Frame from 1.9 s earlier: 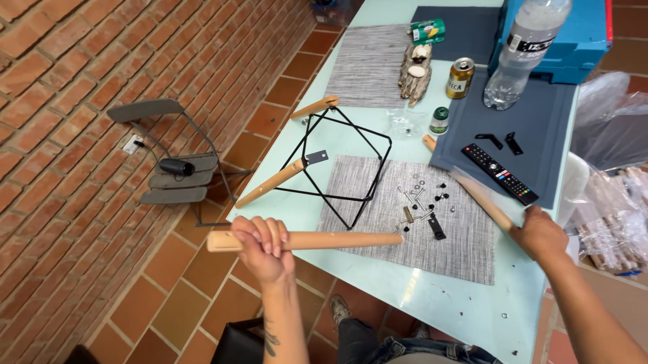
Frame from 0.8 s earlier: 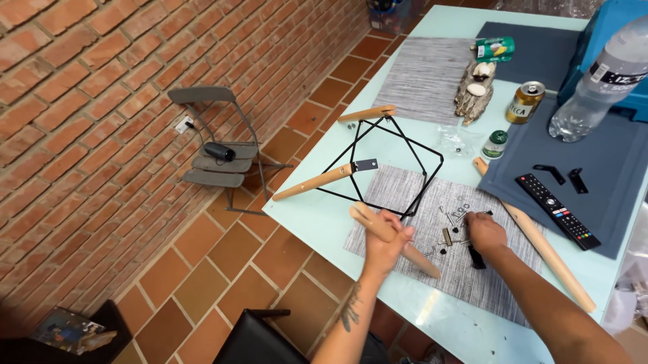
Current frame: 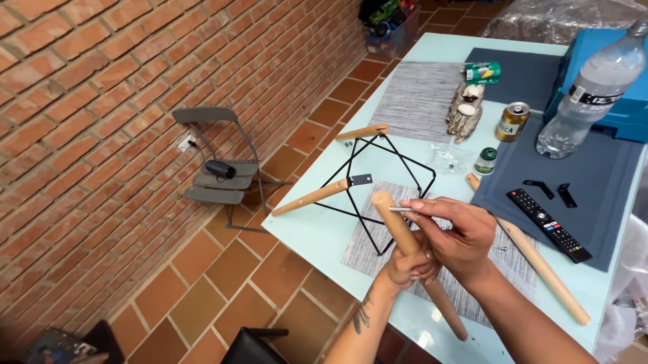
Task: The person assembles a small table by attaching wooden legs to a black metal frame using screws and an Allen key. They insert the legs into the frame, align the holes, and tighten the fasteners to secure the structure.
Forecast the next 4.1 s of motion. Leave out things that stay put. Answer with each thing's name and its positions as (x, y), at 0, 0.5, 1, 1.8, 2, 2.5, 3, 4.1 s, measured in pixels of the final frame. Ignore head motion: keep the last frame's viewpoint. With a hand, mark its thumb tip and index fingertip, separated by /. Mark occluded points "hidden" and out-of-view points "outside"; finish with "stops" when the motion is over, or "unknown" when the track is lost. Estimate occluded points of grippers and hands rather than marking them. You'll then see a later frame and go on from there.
wooden table leg: (420, 265) (428, 244) (427, 257) (423, 265) (410, 260) (368, 237) (367, 239) (372, 237)
long silver bolt: (401, 209) (441, 204) (437, 192) (407, 177) (403, 175) (303, 183) (291, 187) (315, 183)
long silver bolt: hidden hidden hidden hidden hidden hidden (438, 216) (388, 249)
left hand: (432, 252)/(423, 254) (425, 229)/(435, 224) (439, 234)/(430, 233) (432, 230)/(432, 229) (413, 224)/(416, 227) (337, 209)/(346, 208) (326, 208)/(336, 207) (350, 210)/(360, 211)
right hand: (405, 214)/(413, 208) (446, 205)/(464, 208) (441, 193)/(454, 201) (422, 176)/(401, 170) (422, 184)/(416, 152) (445, 233)/(444, 230) (435, 215)/(438, 212) (389, 252)/(387, 239)

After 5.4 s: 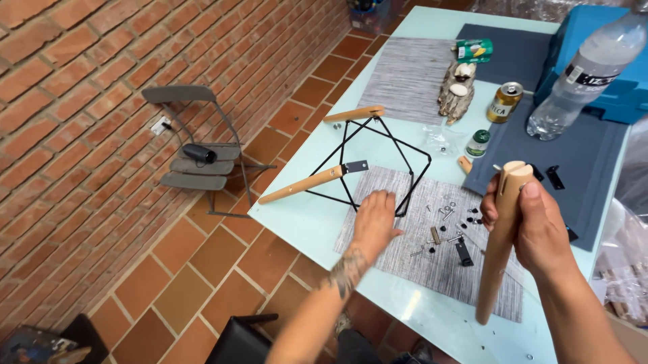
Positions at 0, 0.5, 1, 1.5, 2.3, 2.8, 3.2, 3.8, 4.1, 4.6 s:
wooden table leg: (500, 243) (486, 243) (439, 203) (393, 198) (382, 198) (383, 201) (366, 200) (378, 193) (397, 177) (386, 173)
black metal frame with wooden legs attached: (373, 170) (377, 156) (339, 118) (309, 115) (284, 115) (274, 116) (260, 115) stops
long silver bolt: (498, 168) (475, 157) (453, 148) (380, 127) hidden hidden hidden hidden hidden hidden
long silver bolt: hidden hidden hidden hidden (387, 210) (388, 211) (370, 210) hidden hidden hidden
left hand: (405, 235)/(392, 196) (414, 212)/(402, 209) (394, 136)/(389, 135) (380, 137)/(377, 136) (360, 146)/(367, 135) (358, 147)/(366, 130) (357, 127)/(351, 131) (348, 111)/(343, 120) stops
right hand: (529, 181)/(490, 190) (516, 187)/(480, 196) (483, 157)/(446, 165) (400, 131)/(385, 138) (382, 126)/(376, 141) (374, 123)/(373, 138) (370, 120)/(368, 136) (393, 201)/(386, 211) (419, 183)/(415, 190) (406, 179)/(406, 195)

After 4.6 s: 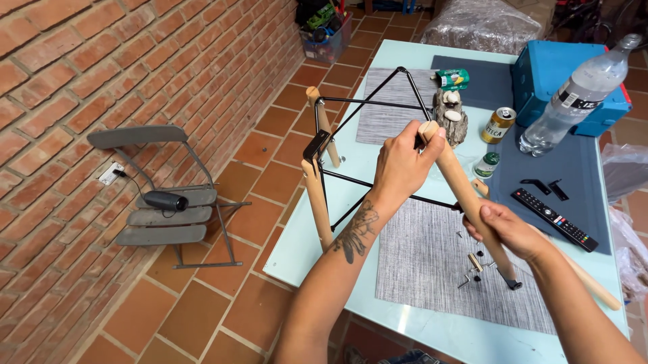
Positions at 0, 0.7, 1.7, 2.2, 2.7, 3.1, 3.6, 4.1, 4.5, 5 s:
wooden table leg: (472, 205) (433, 215) (413, 231) (439, 220) (440, 221) (438, 221) (439, 223) (434, 228) (439, 224) (451, 221)
wooden table leg: (550, 246) (550, 246) (550, 246) (550, 246) (537, 243) (519, 233) (562, 270) (552, 294) (552, 267) (555, 264)
black metal frame with wooden legs attached: (379, 147) (377, 136) (432, 136) (433, 137) (429, 135) (430, 134) (430, 136) (422, 141) (429, 141) (443, 139)
long silver bolt: hidden hidden hidden (448, 238) (448, 239) (446, 239) (446, 245) (441, 250) (449, 246) (464, 242)
left hand: (442, 134)/(423, 147) (419, 143)/(405, 148) (434, 179)/(421, 174) (437, 183)/(419, 181) (435, 181)/(420, 178) (435, 179)/(420, 176) (436, 178)/(422, 176) (428, 181)/(415, 177) (434, 182)/(417, 178) (443, 191)/(426, 182)
right hand: (481, 208)/(473, 225) (438, 232)/(422, 216) (400, 262)/(403, 238) (485, 247)/(477, 236) (542, 258)/(553, 252) (551, 286)/(555, 276) (557, 354)/(527, 339) (584, 363)/outside (578, 312)/(589, 337) (487, 289)/(478, 281)

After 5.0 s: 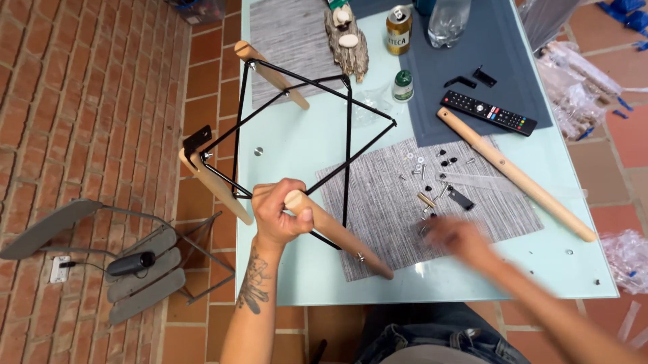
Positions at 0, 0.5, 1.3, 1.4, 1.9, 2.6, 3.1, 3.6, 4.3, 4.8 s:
wooden table leg: (340, 237) (346, 236) (344, 235) (343, 235) (334, 247) (300, 261) (255, 244) (273, 251) (278, 258) (281, 262)
black metal frame with wooden legs attached: (297, 142) (302, 138) (299, 140) (298, 140) (296, 156) (279, 164) (247, 159) (264, 163) (264, 169) (273, 172)
long silver bolt: (359, 257) (366, 256) (361, 251) (360, 252) (345, 270) hidden hidden hidden hidden hidden
small silver nut: hidden hidden hidden hidden (391, 227) (307, 226) (296, 232) (284, 234) (307, 250) (301, 251)
left hand: (316, 212)/(304, 197) (330, 224)/(317, 203) (332, 231)/(320, 209) (332, 230)/(321, 208) (329, 227)/(323, 208) (313, 268)/(295, 230) (262, 239)/(254, 226) (282, 241)/(269, 228) (260, 256)/(254, 259) (263, 273)/(277, 246)
right hand: (433, 238)/(423, 233) (454, 193)/(454, 190) (433, 156)/(432, 153) (433, 156)/(432, 154) (391, 230)/(387, 231) (307, 230)/(302, 225) (294, 233)/(292, 233) (276, 231)/(285, 236) (302, 250)/(306, 253) (294, 252)/(301, 255)

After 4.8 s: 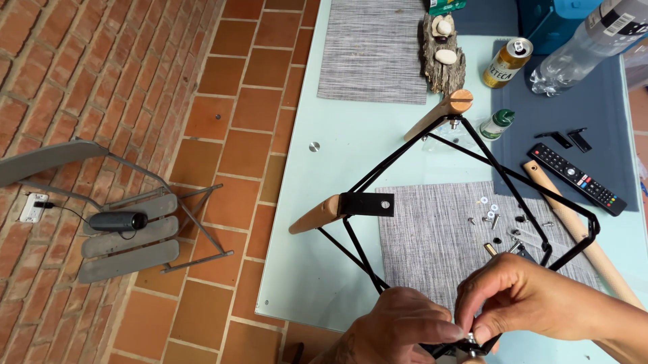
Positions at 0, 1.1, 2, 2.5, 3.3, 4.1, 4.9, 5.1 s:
wooden table leg: (473, 361) (467, 360) (466, 359) (467, 361) (496, 275) (562, 279) (545, 268) (524, 279)
black metal frame with wooden legs attached: (455, 222) (450, 220) (450, 219) (449, 220) (452, 154) (485, 149) (477, 138) (473, 147)
long silver bolt: (471, 341) hidden hidden hidden (458, 195) hidden hidden hidden
small silver nut: (471, 337) hidden (464, 330) (462, 275) (459, 193) hidden hidden hidden
left hand: outside/(454, 329) (447, 362)/(451, 325) (451, 361)/(446, 325) (454, 358)/(452, 327) (508, 244)/(458, 155) (624, 212)/(567, 136) (614, 212)/(561, 142) (567, 214)/(518, 152)
right hand: (469, 339)/(461, 337) (453, 328)/(468, 339) (460, 325)/(451, 332) (454, 323)/(475, 341) (507, 304)/(471, 280) (565, 289)/(510, 269) (533, 284)/(502, 259) (510, 295)/(480, 276)

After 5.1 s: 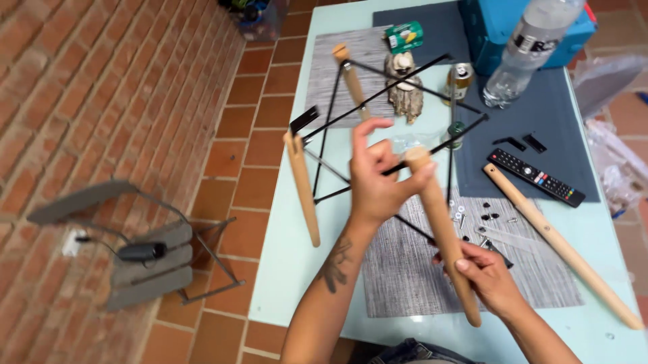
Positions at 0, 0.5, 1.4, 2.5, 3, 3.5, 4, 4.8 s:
wooden table leg: (446, 236) (433, 250) (417, 257) (390, 253) (383, 254) (373, 255) (365, 257) (362, 261)
black metal frame with wooden legs attached: (390, 136) (401, 138) (401, 148) (381, 143) (379, 139) (373, 142) stops
long silver bolt: hidden (400, 180) (403, 207) (346, 187) (335, 191) (319, 193) (305, 190) (299, 192)
left hand: (432, 165)/(394, 128) (422, 195)/(377, 152) (435, 280)/(418, 257) (405, 278)/(403, 251) (407, 279)/(392, 248) (396, 282)/(386, 250) (396, 288)/(375, 250) (393, 292)/(367, 252)
right hand: (456, 262)/(438, 254) (437, 272)/(421, 247) (427, 283)/(416, 258) (438, 235)/(428, 230) (451, 210)/(442, 209) (462, 242)/(456, 241) (484, 255)/(489, 265) (482, 234)/(477, 232)

